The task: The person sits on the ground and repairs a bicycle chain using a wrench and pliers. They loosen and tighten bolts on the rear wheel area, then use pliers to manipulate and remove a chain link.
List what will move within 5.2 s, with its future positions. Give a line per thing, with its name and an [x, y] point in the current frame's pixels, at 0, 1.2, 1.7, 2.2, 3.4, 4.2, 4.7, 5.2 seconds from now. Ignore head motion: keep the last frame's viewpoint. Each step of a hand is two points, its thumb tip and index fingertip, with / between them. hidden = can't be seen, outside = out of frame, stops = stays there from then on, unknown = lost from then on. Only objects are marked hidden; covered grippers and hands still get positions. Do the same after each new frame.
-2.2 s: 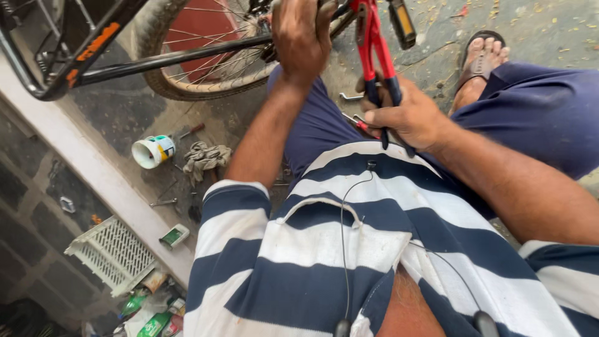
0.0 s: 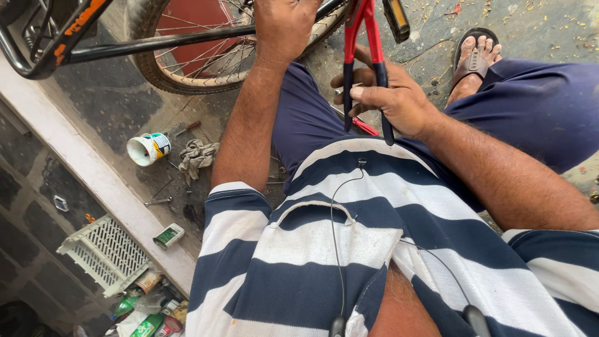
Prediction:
red pliers with dark blue grips: [365, 47] [364, 51] [364, 49] [363, 51] [365, 55] [362, 43] [370, 63] [369, 68]
right hand: [358, 93]/[350, 44] [345, 98]/[340, 76] [350, 99]/[341, 76] [348, 102]/[339, 77] [351, 106]/[343, 81] [349, 107]/[341, 83] [349, 111]/[340, 88] [347, 112]/[345, 99]

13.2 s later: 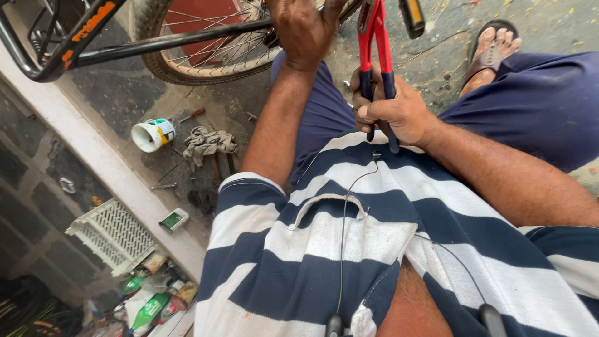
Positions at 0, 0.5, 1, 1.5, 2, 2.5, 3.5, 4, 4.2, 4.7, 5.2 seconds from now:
red pliers with dark blue grips: [375, 54] [370, 53] [369, 57] [375, 59] [384, 32] [385, 47] [377, 44] [375, 46] [376, 50] [374, 50] [383, 38]
silver open-ended wrench: hidden hidden hidden hidden hidden hidden hidden hidden hidden outside [341, 5]
right hand: [365, 114]/[353, 87] [361, 113]/[350, 87] [359, 115]/[349, 89] [363, 114]/[352, 89] [371, 92]/[363, 68] [371, 85]/[363, 58] [368, 106]/[358, 82] [368, 108]/[357, 85] [368, 111]/[357, 87] [365, 113]/[355, 87] [370, 100]/[364, 77]

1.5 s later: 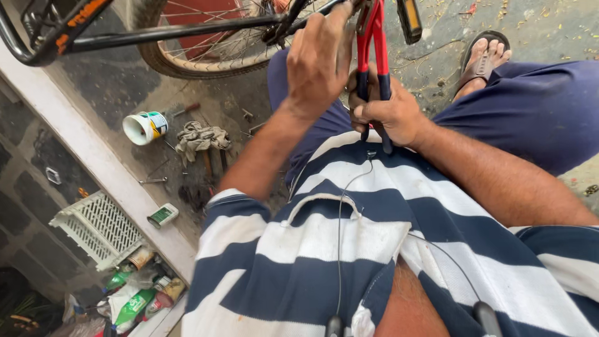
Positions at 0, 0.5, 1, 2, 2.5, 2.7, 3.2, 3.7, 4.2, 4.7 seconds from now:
red pliers with dark blue grips: [373, 58] [384, 32] [384, 46] [376, 42] [374, 45] [376, 49] [373, 50] [384, 37] [390, 32] [387, 24]
silver open-ended wrench: hidden hidden hidden hidden hidden hidden outside [342, 1] outside outside
left hand: [351, 32]/[349, 2] [337, 33]/[340, 16] [380, 11]/[371, 4] unknown
right hand: [359, 113]/[350, 88] [368, 91]/[360, 67] [368, 84]/[361, 57] [365, 105]/[355, 81] [364, 107]/[355, 83] [364, 110]/[355, 86] [362, 112]/[352, 85] [367, 99]/[361, 76] [374, 79]/[365, 52] [372, 89]/[364, 61]

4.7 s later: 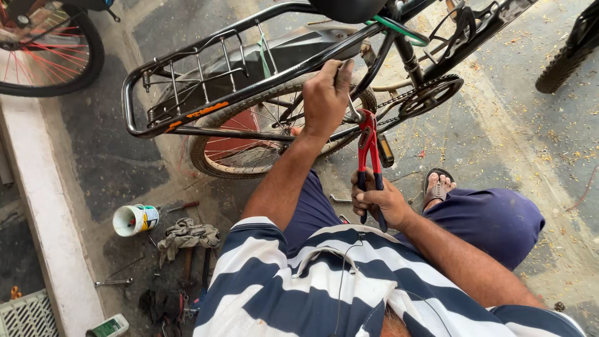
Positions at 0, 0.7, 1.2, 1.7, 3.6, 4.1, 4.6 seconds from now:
red pliers with dark blue grips: [369, 161] [370, 168] [374, 180] [365, 172] [370, 210] stops
silver open-ended wrench: [351, 105] [344, 145] hidden hidden hidden hidden [321, 198]
left hand: [347, 66]/[347, 71] [333, 162]/[333, 153] [368, 164]/[372, 153] [319, 121]/[313, 125] unknown
right hand: [362, 201]/[355, 181] [362, 209]/[354, 189] [359, 211]/[352, 191] [355, 212]/[348, 192] [359, 145]/[353, 147] unknown

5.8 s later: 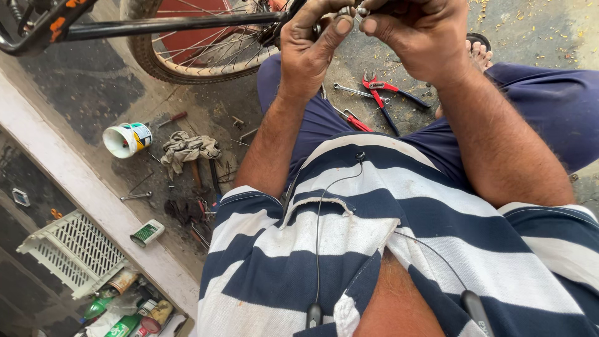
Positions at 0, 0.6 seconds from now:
right hand: [366, 25]/[371, 8] [363, 30]/[366, 25]

